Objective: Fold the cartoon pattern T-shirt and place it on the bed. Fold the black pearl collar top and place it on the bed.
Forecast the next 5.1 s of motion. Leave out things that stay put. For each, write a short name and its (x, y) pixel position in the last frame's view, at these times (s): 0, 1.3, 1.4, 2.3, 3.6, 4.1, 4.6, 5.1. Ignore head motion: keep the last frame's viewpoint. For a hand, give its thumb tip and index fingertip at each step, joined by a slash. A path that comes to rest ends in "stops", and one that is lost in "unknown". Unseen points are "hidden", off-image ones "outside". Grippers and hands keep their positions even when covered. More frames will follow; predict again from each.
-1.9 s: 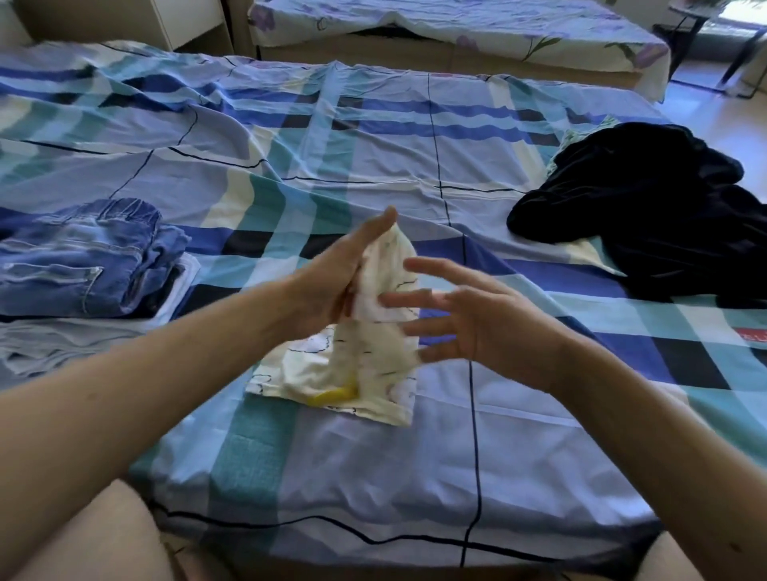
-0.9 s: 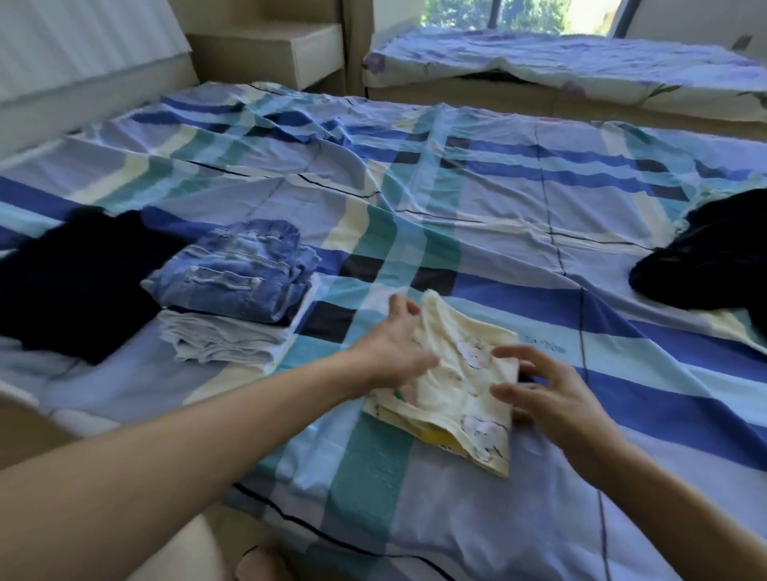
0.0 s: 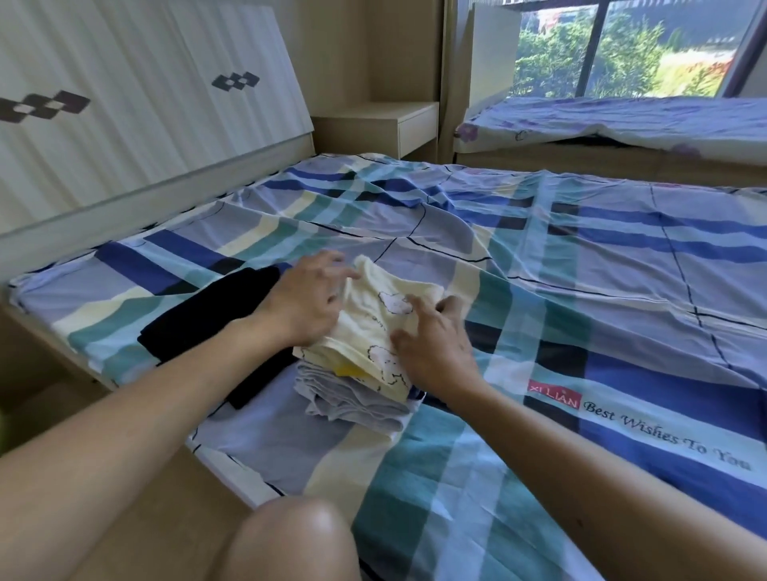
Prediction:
pale yellow cartoon T-shirt: (369, 326) hidden hidden hidden hidden hidden hidden (355, 319)
black pearl collar top: outside outside hidden outside (618, 415) outside outside outside
left hand: (341, 294)/(359, 271) outside outside outside (477, 331)/(473, 310) (757, 546)/(705, 421) (673, 499)/(681, 433) outside
right hand: (395, 329)/(409, 292) outside outside outside outside outside outside outside

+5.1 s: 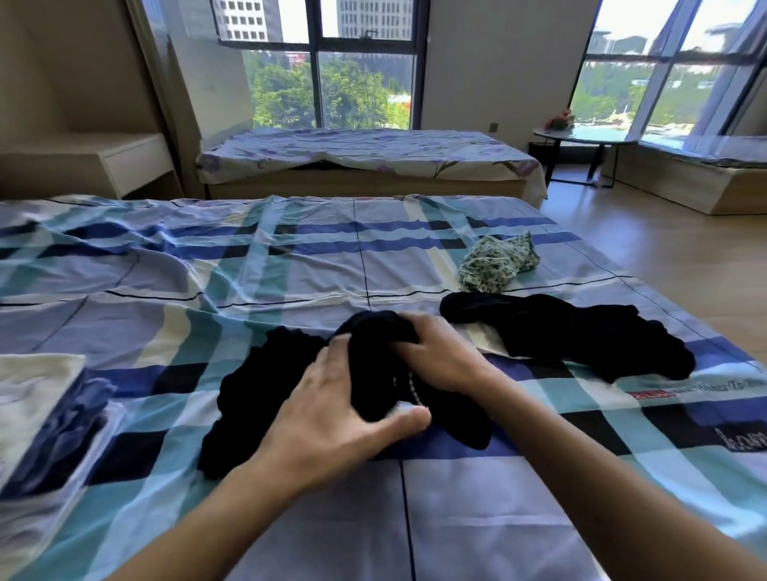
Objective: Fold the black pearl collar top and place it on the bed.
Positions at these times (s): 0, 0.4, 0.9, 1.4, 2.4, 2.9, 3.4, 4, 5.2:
black pearl collar top: (354, 377) (302, 317) (307, 254) (304, 271) (334, 327) (307, 373) (319, 376) (321, 359) (379, 247)
left hand: (426, 412)/(377, 338) (274, 207)/(281, 199) unknown
right hand: (388, 343)/(381, 341) (416, 224)/(415, 187) (441, 30)/(430, 63) (431, 47)/(419, 86) (428, 120)/(417, 112) (437, 237)/(416, 272) (462, 301)/(454, 303) (455, 275)/(423, 233) outside

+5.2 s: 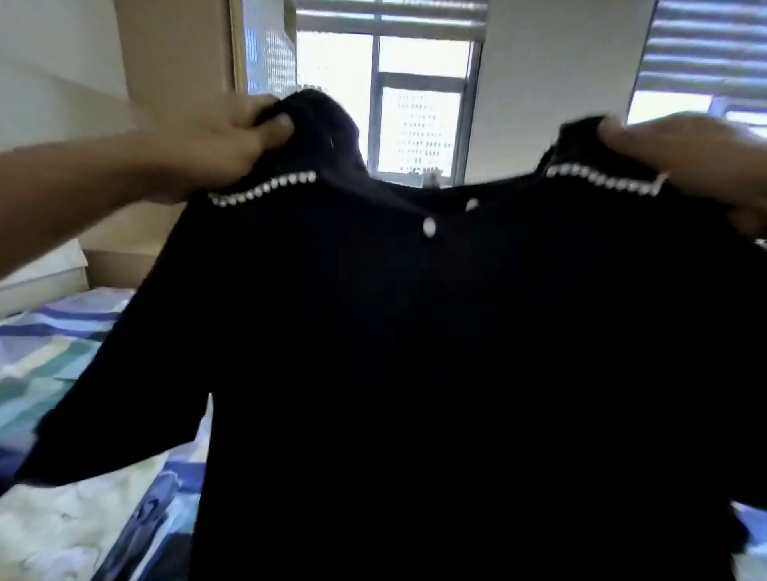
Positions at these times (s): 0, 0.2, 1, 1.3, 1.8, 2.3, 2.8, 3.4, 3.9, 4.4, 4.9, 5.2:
black pearl collar top: (431, 395) (404, 503) outside outside (416, 580) (398, 579) (412, 576) outside outside stops
right hand: (615, 134)/(583, 187) (475, 360)/(487, 365) (527, 502)/(536, 500) (563, 472)/(572, 472) (520, 458)/(535, 425) (465, 515)/(472, 500) (468, 523)/(481, 497) (436, 514)/(439, 472) (343, 511)/(357, 462) (297, 527)/(311, 487) (279, 489)/(273, 489) (273, 514)/(275, 478)

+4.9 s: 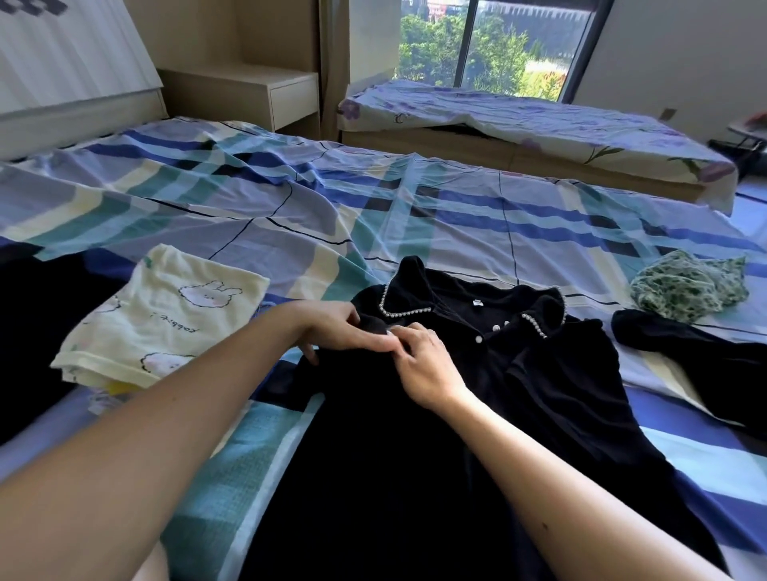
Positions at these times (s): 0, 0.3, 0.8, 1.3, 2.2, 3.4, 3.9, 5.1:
black pearl collar top: (437, 443) (436, 447) (436, 453) (430, 438) (459, 443) (496, 366) (510, 443) (493, 457)
left hand: (397, 342)/(362, 340) (312, 270)/(329, 257) (309, 277)/(312, 266) (294, 243)/(293, 238) (414, 364)/(417, 330) (439, 192)/(445, 172) (389, 437)/(418, 364) (280, 429)/(276, 389)
right hand: (387, 338)/(378, 337) (378, 361)/(378, 327) (367, 374)/(370, 340) (347, 334)/(369, 292) (442, 343)/(462, 305) (605, 224)/(606, 207) (645, 537)/(628, 389) (716, 519)/(713, 463)

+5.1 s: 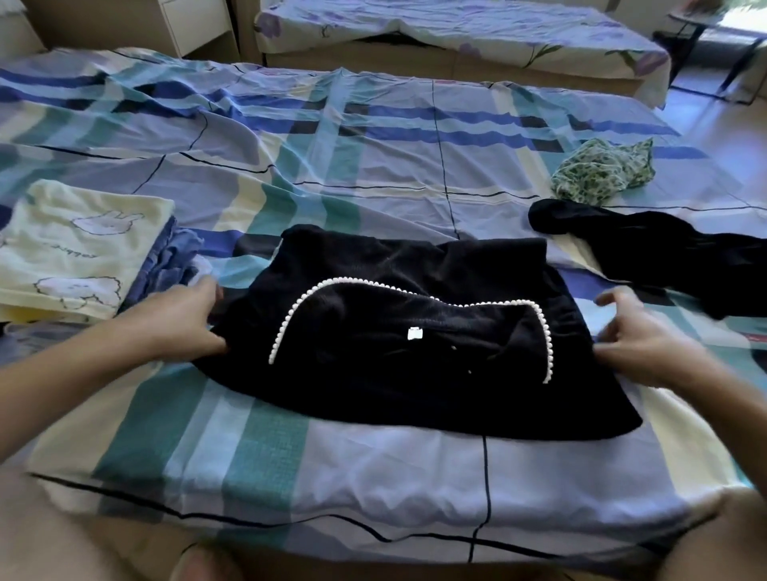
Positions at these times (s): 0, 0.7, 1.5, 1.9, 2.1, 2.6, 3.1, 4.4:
black pearl collar top: (413, 335) (420, 330) (424, 336) (406, 331) (412, 333) (312, 327) (312, 343) (326, 328)
left hand: (216, 344)/(207, 310) (347, 333)/(347, 315) (351, 245)/(337, 211) (498, 389)/(498, 342) (498, 297)/(496, 305) (340, 226)/(344, 238) (332, 262)/(339, 221) (331, 281)/(310, 243)
right hand: (593, 352)/(595, 311) (502, 343)/(509, 335) (533, 264)/(560, 258) (532, 324)/(531, 285) (533, 305)/(526, 266) (327, 221)/(314, 168) (350, 315)/(357, 277) (376, 263)/(392, 231)

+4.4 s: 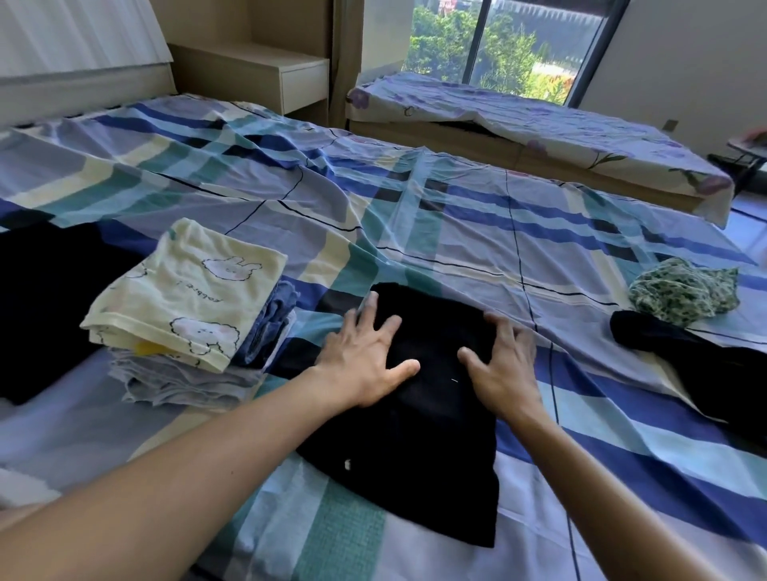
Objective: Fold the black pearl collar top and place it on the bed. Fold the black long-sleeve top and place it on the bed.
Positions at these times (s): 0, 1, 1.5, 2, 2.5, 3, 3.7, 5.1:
black pearl collar top: (413, 413) (32, 175) outside outside outside hidden hidden hidden
black long-sleeve top: (713, 371) (713, 371) (713, 371) (713, 371) (713, 371) (713, 371) (752, 373) (576, 370)
left hand: (417, 361)/(398, 315) (167, 95)/(181, 54) outside (7, 316)/(7, 247) (270, 168)/(259, 145) (611, 380)/(577, 347) (585, 400)/(570, 369) (474, 257)/(472, 288)
right hand: (461, 349)/(480, 319) (303, 110)/(281, 64) outside/(34, 270) (30, 275)/(82, 238) (269, 181)/(295, 133) (652, 385)/(672, 358) (716, 349)/(730, 336) (765, 364)/(741, 356)

